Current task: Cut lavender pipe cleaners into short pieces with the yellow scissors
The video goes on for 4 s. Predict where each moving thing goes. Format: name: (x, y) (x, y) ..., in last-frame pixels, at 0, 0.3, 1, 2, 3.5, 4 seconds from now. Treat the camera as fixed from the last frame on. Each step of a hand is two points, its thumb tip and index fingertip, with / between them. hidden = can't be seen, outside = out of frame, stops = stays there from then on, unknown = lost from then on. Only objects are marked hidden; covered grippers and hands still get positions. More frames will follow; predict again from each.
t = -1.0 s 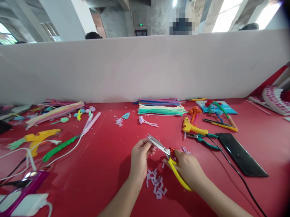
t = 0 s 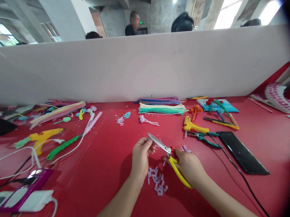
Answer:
yellow-handled scissors: (169, 154) (175, 149) (178, 155) (178, 147) (175, 157) (173, 152)
short lavender pipe cleaner piece: (151, 139) (152, 138) (171, 156) hidden hidden hidden
short lavender pipe cleaner piece: hidden hidden hidden hidden (168, 157) (155, 143)
left hand: (152, 141)/(153, 141) (152, 141)/(153, 141) (170, 158)/(174, 159) (170, 159)/(173, 161) (167, 160)/(169, 160) (155, 146)/(156, 147)
right hand: (168, 159)/(177, 160) (174, 154)/(181, 153) (176, 156)/(177, 157) (180, 152)/(182, 150) (173, 160)/(174, 161) (173, 157)/(178, 154)

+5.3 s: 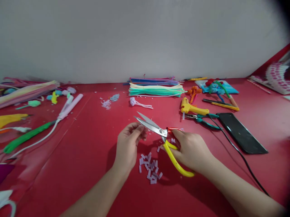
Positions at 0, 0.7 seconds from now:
short lavender pipe cleaner piece: (142, 125) (136, 125)

